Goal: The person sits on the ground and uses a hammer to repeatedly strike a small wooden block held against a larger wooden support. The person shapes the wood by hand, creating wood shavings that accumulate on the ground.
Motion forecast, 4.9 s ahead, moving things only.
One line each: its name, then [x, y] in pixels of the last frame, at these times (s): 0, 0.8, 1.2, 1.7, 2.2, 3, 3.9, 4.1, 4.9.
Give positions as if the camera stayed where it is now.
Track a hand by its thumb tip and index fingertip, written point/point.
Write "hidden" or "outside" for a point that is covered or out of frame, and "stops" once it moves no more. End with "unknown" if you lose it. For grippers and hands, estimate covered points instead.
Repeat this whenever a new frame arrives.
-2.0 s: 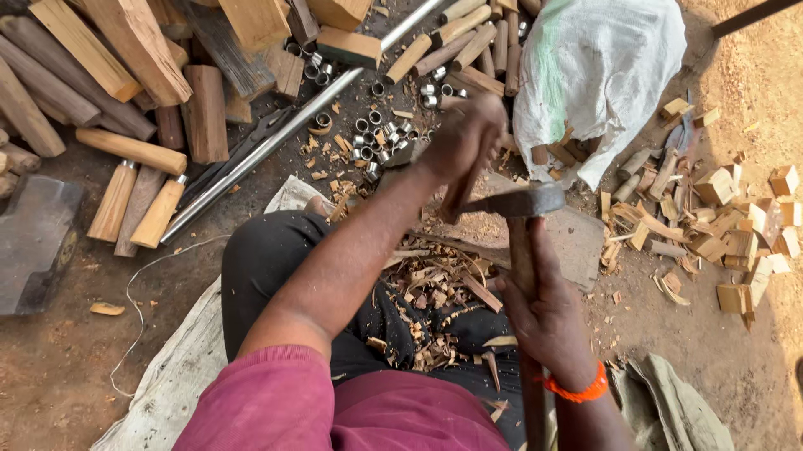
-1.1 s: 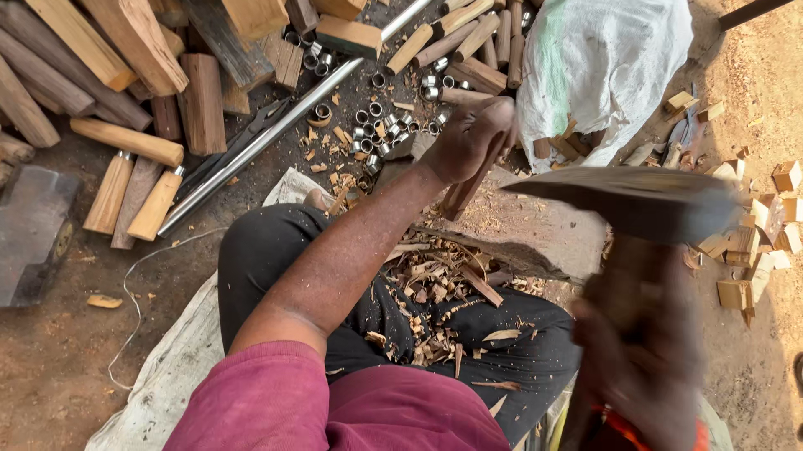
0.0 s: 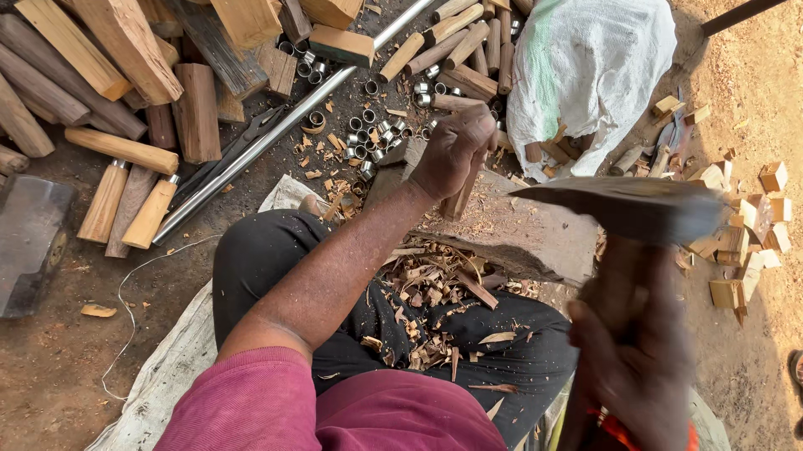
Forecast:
adze hammer with wooden handle: [637, 225] [508, 212] [516, 232] [664, 252] [634, 231] [514, 204] [657, 235] [494, 213] [635, 221]
dark wooden handle blank: [465, 182] [462, 181] [448, 161] [456, 180] [450, 176] [459, 177] [458, 181] [455, 180] [456, 174]
left hand: [483, 118]/[483, 146] [482, 106]/[482, 140] [452, 84]/[466, 118] [476, 118]/[480, 151] [464, 109]/[474, 143] [471, 112]/[479, 155] [477, 127]/[482, 159] [472, 118]/[479, 152] [472, 111]/[479, 147]
right hand: [576, 314]/[655, 245] [489, 277]/[522, 212] [496, 303]/[536, 249] [565, 333]/[651, 255] [554, 316]/[635, 241] [497, 292]/[526, 216] [572, 316]/[659, 237] [497, 289]/[522, 218] [560, 298]/[642, 223]

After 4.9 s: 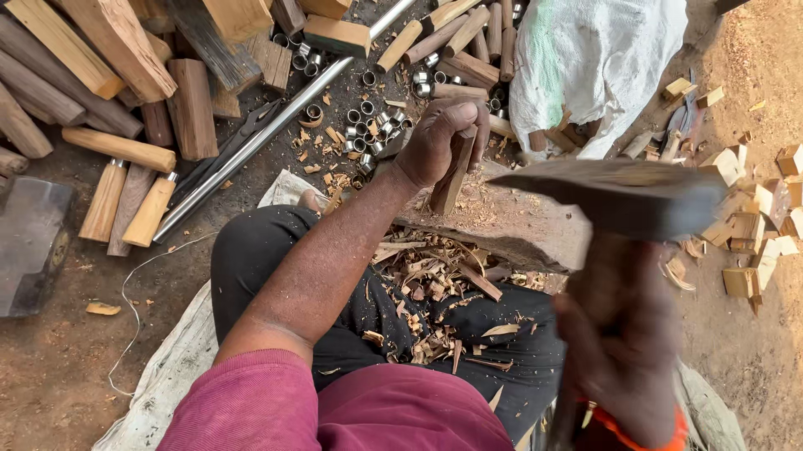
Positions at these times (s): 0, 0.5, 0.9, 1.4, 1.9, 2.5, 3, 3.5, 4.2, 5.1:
adze hammer with wooden handle: [630, 218] [514, 210] [518, 201] [516, 199] [556, 204] [491, 209] [502, 205] [489, 216] [600, 226] [597, 224]
left hand: [468, 108]/[476, 145] [466, 110]/[476, 146] [475, 121]/[480, 157] [475, 117]/[481, 152] [477, 120]/[483, 157] [475, 116]/[476, 160] [482, 117]/[478, 160] [483, 115]/[480, 161] [471, 108]/[477, 143] [474, 112]/[469, 148]
right hand: [556, 296]/[637, 219] [509, 298]/[539, 230] [520, 297]/[553, 221] [515, 289]/[552, 217] [519, 295]/[558, 225] [497, 294]/[518, 224] [488, 277]/[514, 195] [490, 289]/[510, 217] [545, 309]/[604, 239] [543, 318]/[595, 242]

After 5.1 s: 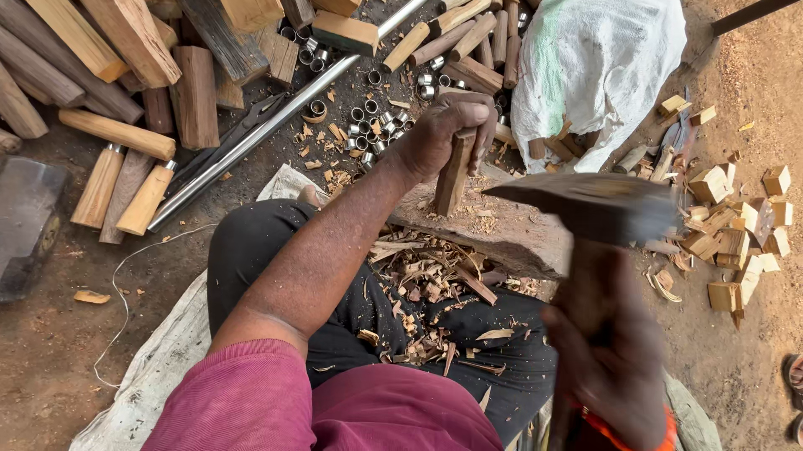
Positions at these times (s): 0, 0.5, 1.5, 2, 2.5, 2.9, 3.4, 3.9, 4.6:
adze hammer with wooden handle: [602, 225] [587, 219] [528, 217] [536, 224] [538, 224] [540, 222] [526, 212] [613, 200] [626, 195]
dark wooden handle blank: [454, 172] [453, 172] [515, 74] [499, 176] [464, 102] [474, 165] [470, 170] [474, 179] [475, 178]
left hand: [482, 112]/[476, 148] [481, 113]/[477, 143] [462, 82]/[464, 74] [501, 192]/[494, 189] [472, 127]/[486, 106] [487, 117]/[492, 109] [488, 118]/[488, 121] [504, 139]/[499, 146] [507, 146]/[503, 147]
right hand: [546, 318]/[600, 243] [540, 308]/[594, 240] [501, 285]/[541, 235] [507, 293]/[549, 241] [506, 293]/[548, 243] [510, 287]/[554, 239] [507, 293]/[545, 235] [555, 289]/[638, 219] [579, 306]/[657, 230]

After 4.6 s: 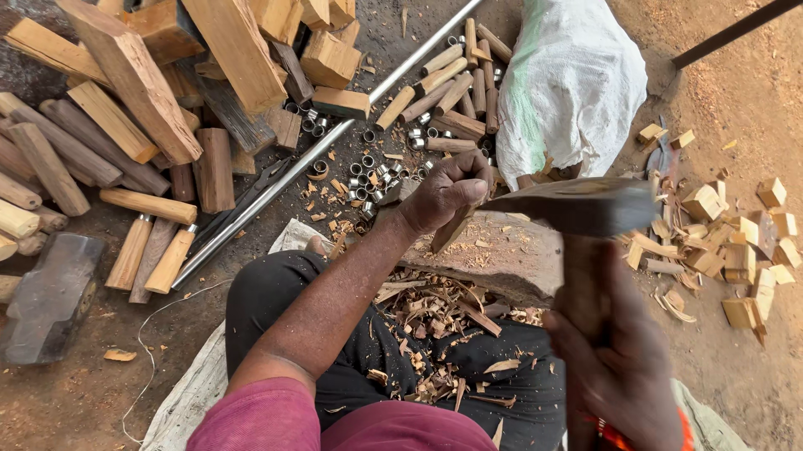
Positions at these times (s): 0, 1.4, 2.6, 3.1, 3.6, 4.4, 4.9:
adze hammer with wooden handle: [590, 222] [526, 221] [723, 261] [702, 256] [663, 249] [509, 227] [504, 239]
left hand: [481, 186]/[478, 188] [488, 182]/[485, 185] [482, 180]/[480, 183] [482, 176]/[483, 180] [482, 177]/[482, 180] [477, 170]/[480, 173] [472, 160]/[481, 176]
right hand: [564, 332]/[623, 252] [519, 319]/[560, 241] [590, 348]/[661, 289] [587, 358]/[689, 286] [567, 347]/[656, 276] [495, 315]/[528, 242] [493, 318]/[520, 258]

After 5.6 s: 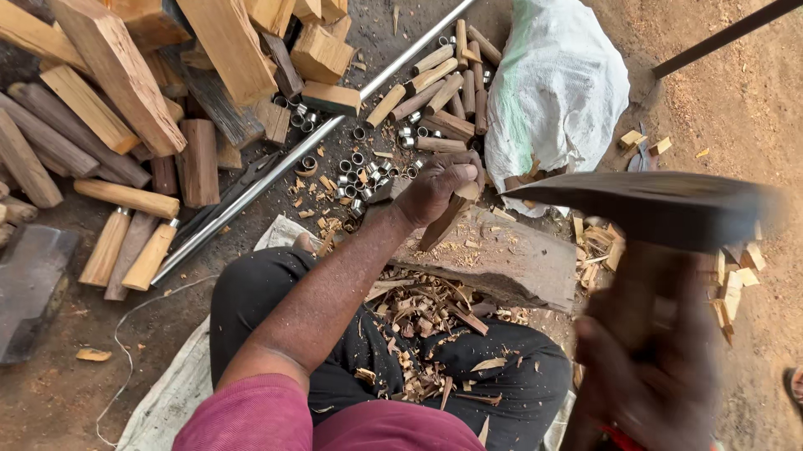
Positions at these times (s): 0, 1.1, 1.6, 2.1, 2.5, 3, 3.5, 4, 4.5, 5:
adze hammer with wooden handle: [665, 228] [744, 258] [689, 258] [632, 251] [567, 228] [487, 235] [547, 215] [530, 211] [551, 216] [502, 223]
left hand: [470, 174]/[477, 192] [470, 177]/[477, 194] [466, 171]/[475, 190] [464, 168]/[473, 187] [459, 162]/[469, 182] [447, 138]/[463, 172] [461, 171]/[467, 196] [462, 170]/[469, 193] [466, 167]/[468, 191] [458, 162]/[465, 187]
right hand: [577, 339]/[664, 265] [611, 343]/[717, 267] [572, 344]/[666, 265] [554, 341]/[636, 270] [519, 322]/[570, 248] [480, 312]/[507, 250] [533, 307]/[601, 223] [528, 302]/[581, 223] [525, 309]/[583, 228] [495, 305]/[531, 228]

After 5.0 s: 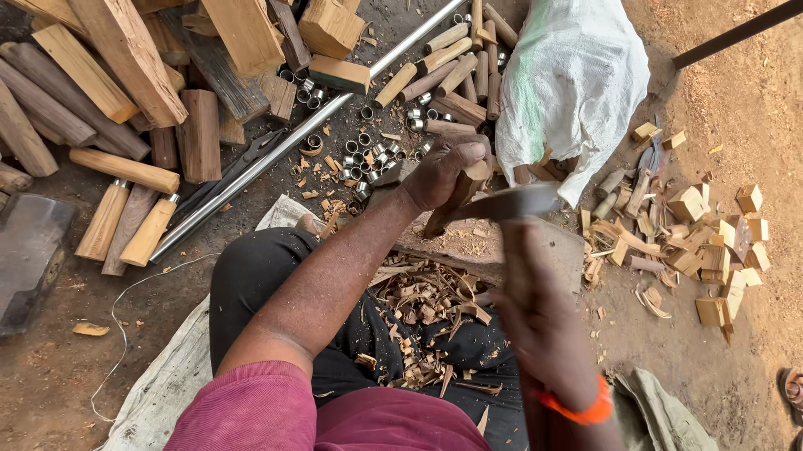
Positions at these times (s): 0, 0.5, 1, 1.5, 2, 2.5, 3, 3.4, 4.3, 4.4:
adze hammer with wooden handle: [518, 212] [516, 228] [504, 243] [647, 218] [802, 225] [692, 218] [562, 212] [522, 200] [477, 219] [495, 224]
dark wooden handle blank: [455, 200] [443, 184] [443, 186] [460, 201] [458, 200] [457, 198] [452, 196] [455, 195] [445, 190] [451, 181]
left hand: [473, 144]/[478, 170] [441, 104]/[470, 146] [446, 116]/[462, 153] [484, 149]/[487, 175] [481, 151]/[482, 176] [482, 148]/[484, 173] [485, 150]/[485, 164] [474, 136]/[480, 165] [467, 132]/[470, 150] [457, 117]/[465, 139]
right hand: [504, 296]/[549, 219] [502, 307]/[540, 243] [483, 316]/[517, 263] [575, 327]/[652, 254] [638, 329]/[760, 243] [594, 334]/[689, 265] [534, 324]/[576, 259] [509, 293]/[542, 223] [487, 303]/[506, 238] [483, 308]/[505, 248]

